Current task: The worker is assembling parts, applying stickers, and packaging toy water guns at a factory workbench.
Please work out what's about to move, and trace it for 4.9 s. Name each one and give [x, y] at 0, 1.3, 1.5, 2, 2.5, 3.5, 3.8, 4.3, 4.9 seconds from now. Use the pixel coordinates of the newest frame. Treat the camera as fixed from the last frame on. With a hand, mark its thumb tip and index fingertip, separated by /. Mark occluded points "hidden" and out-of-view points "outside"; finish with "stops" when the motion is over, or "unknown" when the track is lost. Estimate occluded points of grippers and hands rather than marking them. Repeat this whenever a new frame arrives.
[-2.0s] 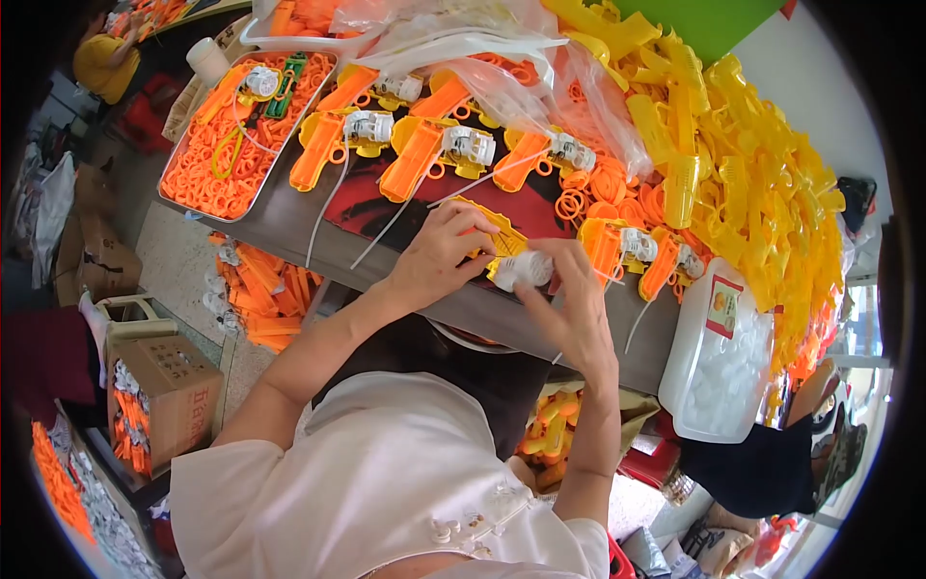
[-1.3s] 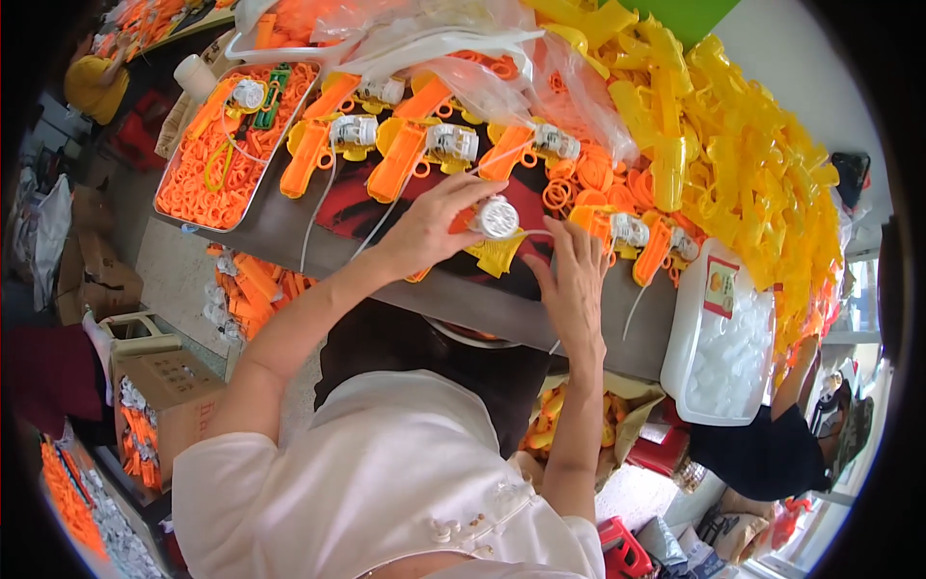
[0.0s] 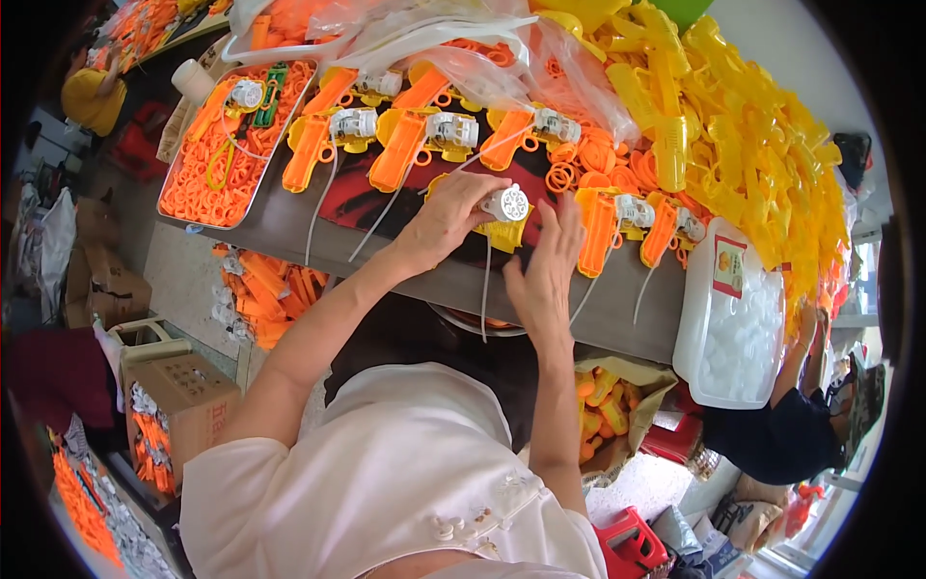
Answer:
yellow toy gun shell half: [501, 233] [489, 217] [485, 213] [494, 244] [504, 246] [493, 201] [492, 198] stops
orange grip insert: hidden [428, 235] [417, 237] hidden hidden [466, 220] [460, 236] [458, 249] [470, 203]
white pump mechanism with tube: [505, 204] [511, 196] [512, 194] [513, 228] [521, 226] [514, 215] [517, 216] [518, 212] [502, 209]
orange ring trigger: hidden hidden hidden hidden [671, 242] [514, 276] [481, 241] hidden hidden
left hand: [488, 220]/[507, 184] [484, 202]/[512, 175] [490, 209]/[512, 181] [488, 237]/[505, 208] [492, 232]/[510, 207] [474, 230]/[474, 213] [474, 221]/[471, 208] [489, 223]/[475, 204] [486, 228]/[484, 218]
right hand: [517, 254]/[540, 202] [493, 229]/[529, 181] [483, 225]/[522, 183] [609, 267]/[618, 253] [665, 261]/[672, 257] [509, 292]/[519, 284] [484, 257]/[489, 238] [486, 271]/[481, 240] [507, 233]/[516, 205]

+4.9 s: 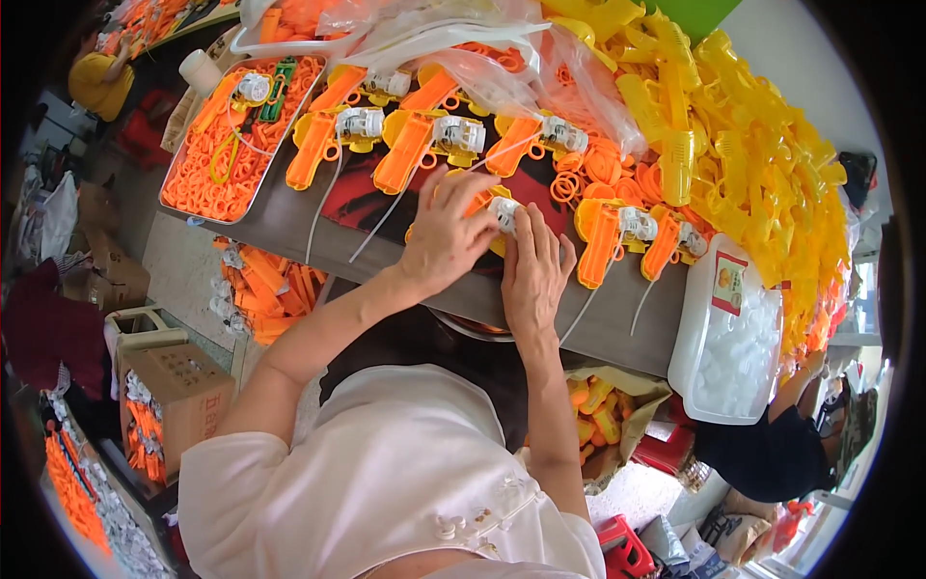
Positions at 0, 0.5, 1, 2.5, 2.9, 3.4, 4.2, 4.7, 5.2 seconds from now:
yellow toy gun shell half: [496, 198] [494, 197] [447, 217] [541, 180] [545, 176] [557, 202] stops
orange grip insert: [475, 208] [463, 227] [450, 247] [526, 200] [537, 200] [571, 225] stops
white pump mechanism with tube: [506, 216] [506, 212] [502, 234] [583, 203] [589, 213] [597, 198] stops
orange ring trigger: hidden hidden [473, 267] [549, 218] [552, 219] [546, 205] stops
yellow toy gun shell half: hidden hidden hidden hidden [697, 74] [594, 85] [491, 209] [474, 207] [474, 207]
left hand: [489, 233]/[488, 224] [477, 227]/[498, 214] [439, 210]/[450, 182] [495, 248]/[533, 218] [488, 237]/[532, 222] [504, 206]/[480, 136] [474, 248]/[490, 219] [232, 285]/[227, 286] [228, 277]/[211, 272]
right hand: [510, 240]/[520, 212] [503, 239]/[519, 206] [458, 272]/[493, 205] [665, 102]/[677, 107] [699, 97]/[700, 102] [617, 97]/[603, 91] [566, 251]/[559, 236] [565, 262]/[561, 248] [548, 265]/[542, 254]

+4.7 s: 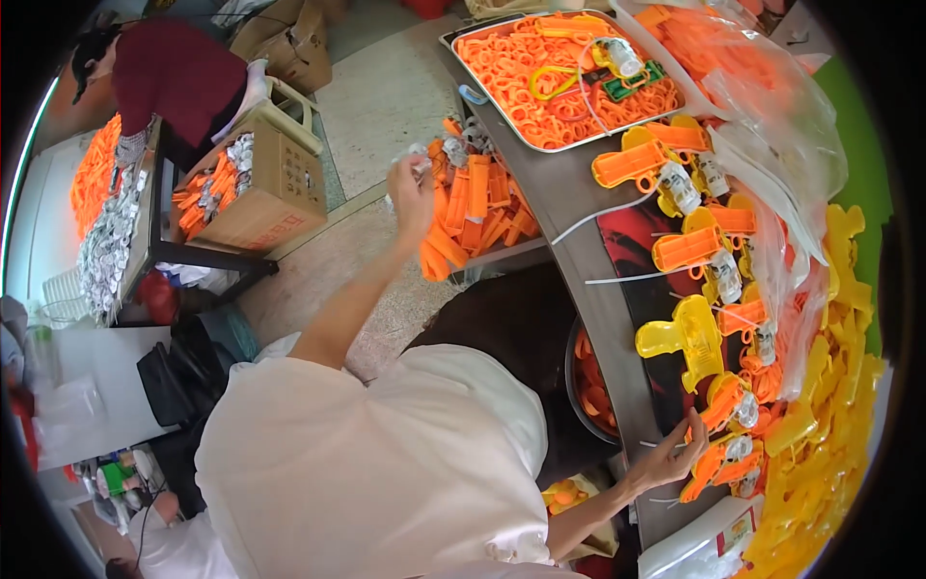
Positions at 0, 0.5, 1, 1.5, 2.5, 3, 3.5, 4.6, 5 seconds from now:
yellow toy gun shell half: [689, 337] [689, 337] [689, 337] [689, 337] [693, 346] [716, 372] [704, 354] [732, 378] [732, 378]
orange grip insert: hidden hidden [480, 263] [612, 403] [659, 478] hidden hidden [672, 450] [723, 447]
white pump mechanism with tube: [418, 162] [423, 152] [524, 213] [602, 467] [646, 403] [647, 403] [644, 384] hidden hidden
left hand: [435, 170]/[429, 166] [428, 156]/[415, 137] [512, 234]/[528, 175] [578, 388]/[628, 385] [675, 321]/[696, 311] [684, 342]/[710, 337] [676, 327]/[700, 312] [678, 413]/[691, 411] [655, 416]/[664, 419]
right hand: [686, 422]/[694, 411] [678, 414]/[684, 405] [578, 291]/[583, 265] [675, 453]/[667, 431] [673, 371]/[676, 374] [674, 377]/[676, 380] [673, 356]/[675, 363] [672, 475]/[680, 466] [718, 467]/[744, 462]

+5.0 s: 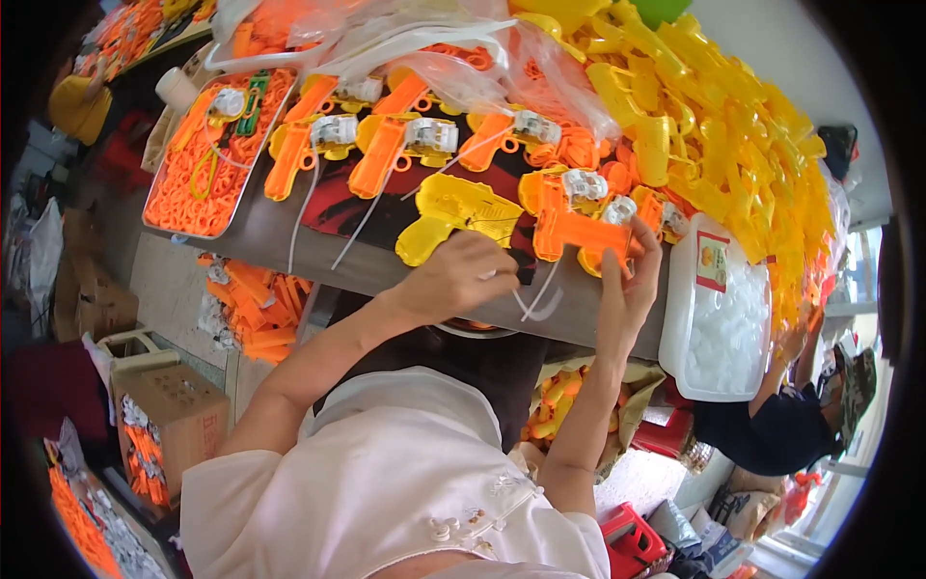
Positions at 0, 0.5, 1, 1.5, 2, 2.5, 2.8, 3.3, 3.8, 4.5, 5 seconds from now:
yellow toy gun shell half: [457, 208] [457, 208] [457, 208] [457, 208] [445, 189] [443, 187] [451, 192] [474, 200] [494, 207] [438, 210] [474, 244]
orange grip insert: [590, 234] [424, 229] [443, 220] [437, 224] [455, 220] [454, 224] [452, 224] [457, 211] hidden hidden [450, 214]
white pump mechanism with tube: hidden [479, 260] [461, 267] [501, 242] [491, 251] [491, 251] [491, 251] [491, 251] [496, 250] [516, 233] [484, 206]
left hand: [495, 284]/[504, 278] [417, 222]/[417, 192] [448, 249]/[446, 197] [436, 247]/[434, 199] [449, 241]/[448, 202] [449, 243]/[452, 204] [449, 239]/[451, 203] [454, 229]/[456, 208] [479, 223]/[479, 213] [493, 232]/[523, 199] [470, 229]/[487, 190]
right hand: [608, 251]/[627, 221] [432, 300]/[411, 284] [447, 282]/[478, 253] [499, 238]/[514, 214] [487, 220]/[489, 205] [491, 206]/[489, 195] [499, 217]/[494, 208] [495, 219]/[491, 212] [496, 266]/[490, 231] [538, 194]/[521, 225] [526, 254]/[528, 245]

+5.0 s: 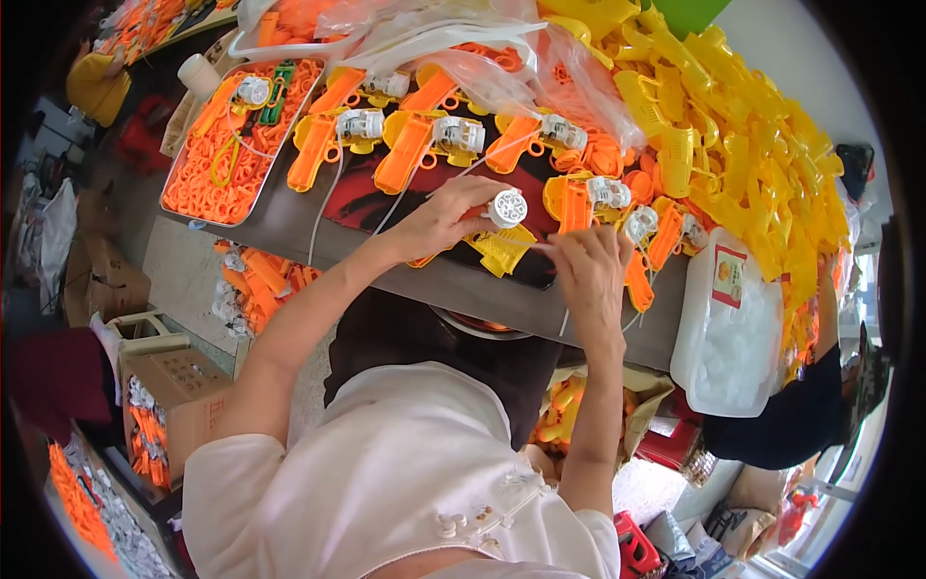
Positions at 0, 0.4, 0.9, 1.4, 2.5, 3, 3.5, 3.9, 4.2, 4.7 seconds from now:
yellow toy gun shell half: [498, 248] [496, 251] [501, 227] [504, 221] [479, 221] [485, 226] [455, 192] [484, 210] [485, 235] [473, 206]
orange grip insert: [472, 214] [457, 223] [436, 236] [439, 233] [475, 192] [459, 198] [446, 204] [446, 204] [445, 203] hidden
white pump mechanism with tube: [506, 208] [510, 227] [507, 197] [517, 200] [516, 197] [498, 218] [497, 213] [492, 217] [505, 223] [509, 222]
left hand: [492, 230]/[509, 192] [487, 235]/[517, 206] [485, 212]/[510, 174] [492, 209]/[520, 183] [490, 209]/[508, 181] [477, 200]/[479, 190] [475, 248]/[484, 234] [468, 233]/[485, 212] [469, 247]/[489, 214] [480, 253]/[498, 219]
right hand: [546, 259]/[548, 249] [497, 279]/[538, 225] [494, 247]/[547, 185] [500, 238]/[551, 181] [486, 230]/[542, 177] [497, 256]/[512, 213] [500, 237]/[509, 211] [488, 240]/[497, 215] [569, 233]/[583, 211] [563, 145]/[565, 133]

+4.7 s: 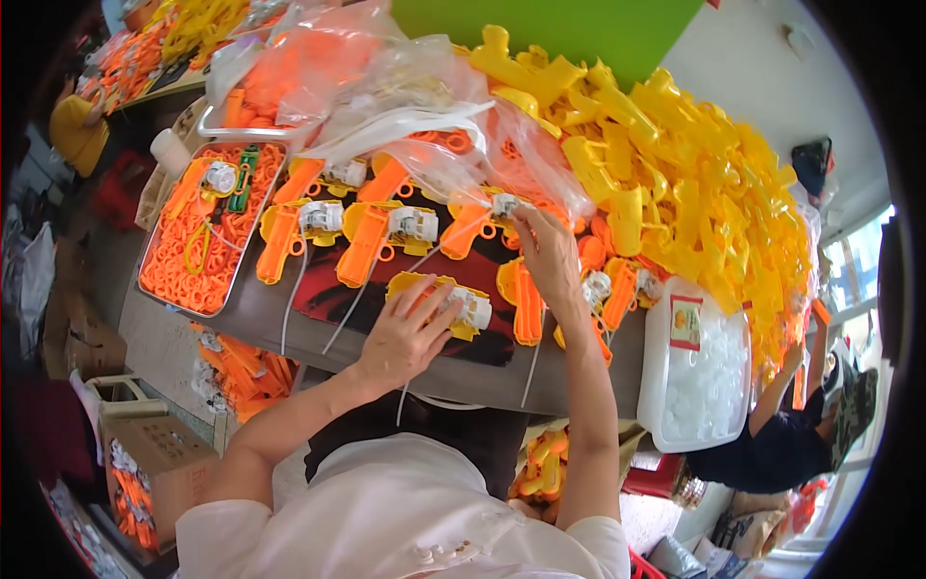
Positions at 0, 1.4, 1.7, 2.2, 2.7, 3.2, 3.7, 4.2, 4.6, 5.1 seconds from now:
yellow toy gun shell half: [434, 294] [431, 289] [441, 296] [460, 310] [451, 301] [443, 289] [452, 294] [415, 286] stops
orange grip insert: hidden hidden hidden [437, 297] [430, 294] [425, 299] [423, 300] [422, 299] [408, 311] [408, 312]
orange ring trigger: hidden hidden hidden [493, 329] [456, 350] [438, 323] [432, 324] stops
left hand: [444, 336]/[458, 304] [471, 336]/[479, 303] [476, 336]/[482, 304] [452, 332]/[445, 292] [436, 310]/[431, 299] [440, 304]/[429, 293] [440, 302]/[433, 291] [432, 343]/[441, 320] [206, 245]/[189, 240] [177, 223]/[175, 227]
right hand: [517, 225]/[518, 213] [278, 187]/[279, 182] [284, 179]/[287, 175] [491, 339]/[500, 332] [450, 363]/[461, 350] [444, 344]/[443, 324] [463, 339]/[465, 318] [467, 311]/[478, 286] stops

